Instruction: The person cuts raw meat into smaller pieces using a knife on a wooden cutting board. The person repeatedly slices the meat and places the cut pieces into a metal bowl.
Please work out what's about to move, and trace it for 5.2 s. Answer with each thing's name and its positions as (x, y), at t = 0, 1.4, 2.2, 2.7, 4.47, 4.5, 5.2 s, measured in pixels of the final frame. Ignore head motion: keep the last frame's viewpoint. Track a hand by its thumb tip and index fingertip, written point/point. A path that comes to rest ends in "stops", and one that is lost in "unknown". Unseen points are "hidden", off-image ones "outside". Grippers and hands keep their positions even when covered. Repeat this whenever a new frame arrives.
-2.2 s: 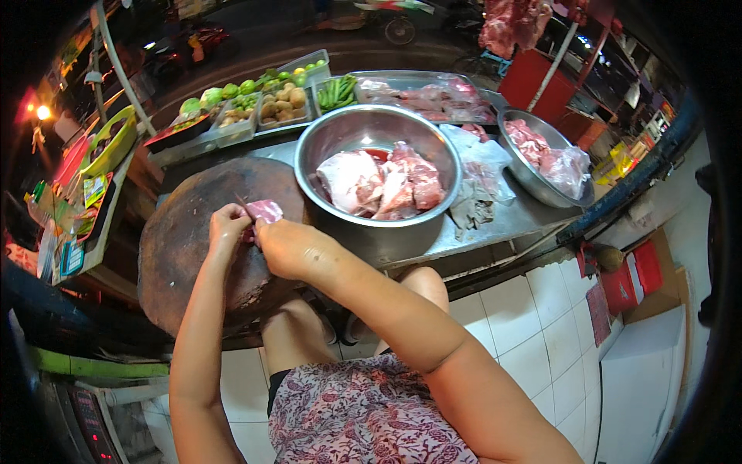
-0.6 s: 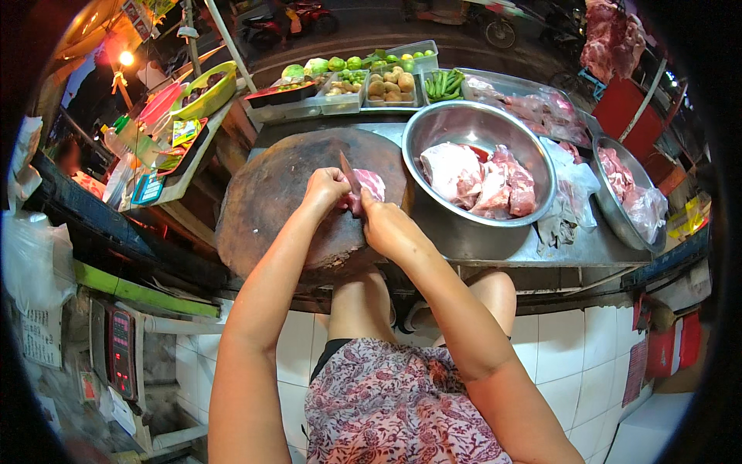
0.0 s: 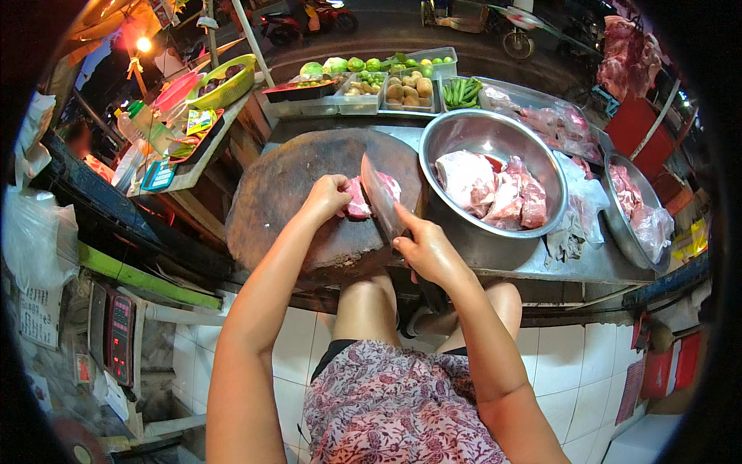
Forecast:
kitchen knife: (383, 206) (393, 190) (382, 181) (358, 161) (363, 165) (360, 160) (366, 170)
left hand: (348, 196)/(348, 196) (373, 179)/(367, 182) (369, 178)/(366, 182) (360, 178)/(356, 175) stops
right hand: (405, 242)/(401, 208) (414, 206)/(398, 176) (398, 197)/(387, 189) (377, 205)/(373, 171) (380, 202)/(371, 185) (373, 201)/(367, 183) (385, 197)/(378, 192)

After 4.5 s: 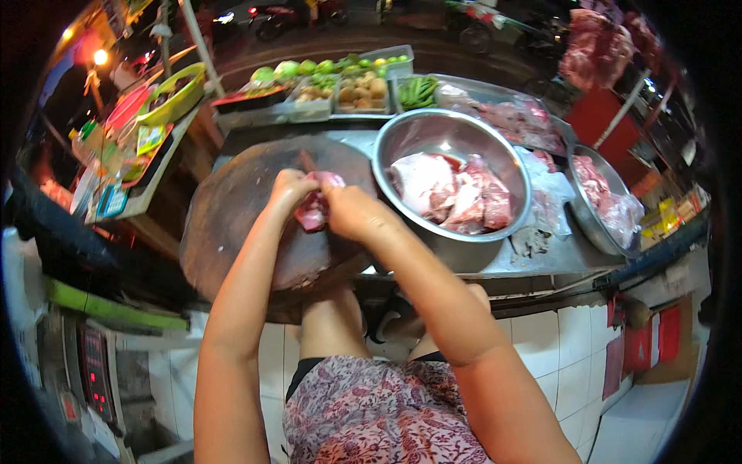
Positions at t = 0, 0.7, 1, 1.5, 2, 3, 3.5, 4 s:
kitchen knife: (311, 168) (318, 177) (311, 168) (308, 165) (315, 171) (317, 177) (324, 190) (324, 189)
left hand: (317, 183)/(309, 191) (315, 185)/(308, 186) (315, 182)/(309, 183) (312, 181)/(309, 183) (320, 185)/(316, 187) (319, 191)/(319, 195) (297, 188)/(296, 186) (320, 194)/(311, 189)
right hand: (327, 211)/(320, 192) (340, 205)/(333, 200) (332, 205)/(327, 187) (329, 204)/(323, 179) (345, 218)/(337, 185) (343, 211)/(333, 177) (355, 239)/(347, 200) (354, 241)/(343, 199)

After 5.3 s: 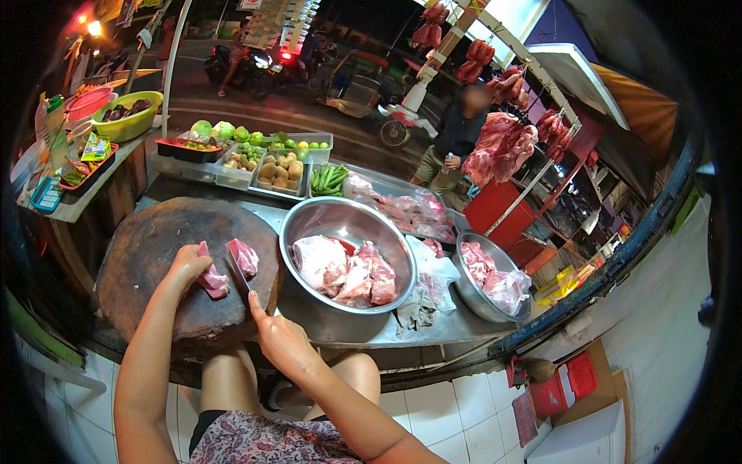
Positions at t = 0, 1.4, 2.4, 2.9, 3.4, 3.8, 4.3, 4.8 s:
kitchen knife: (239, 277) (238, 275) (248, 308) (246, 297) (251, 297) stops
larger piece of raw meat: (211, 276) (187, 275) (476, 206) hidden hidden hidden hidden hidden
left hand: (207, 262)/(206, 265) (187, 276)/(183, 265) (464, 177)/(451, 181) (393, 198)/(387, 193) (192, 210)/(181, 191) (168, 243)/(157, 225) (164, 241)/(163, 239) (158, 241)/(161, 238)
right hand: (268, 331)/(260, 291) (250, 318)/(249, 281) (254, 343)/(257, 301) (257, 345)/(258, 303) (267, 342)/(267, 302) (275, 336)/(273, 298) (279, 335)/(276, 299) (269, 338)/(270, 297)

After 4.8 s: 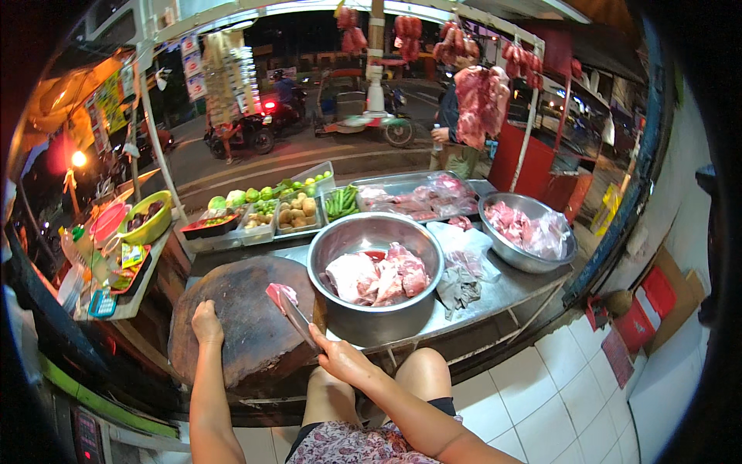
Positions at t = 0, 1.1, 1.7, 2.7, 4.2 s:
kitchen knife: (300, 324) (299, 324) (295, 319) (304, 325) (283, 281)
left hand: (211, 308)/(212, 304) (229, 311)/(226, 310) (224, 312)/(220, 313) (227, 310)/(222, 311) (288, 285)/(263, 281)
right hand: (323, 356)/(313, 322) (327, 357)/(314, 321) (320, 356)/(312, 321) (328, 356)/(322, 324) (295, 304)/(294, 281)

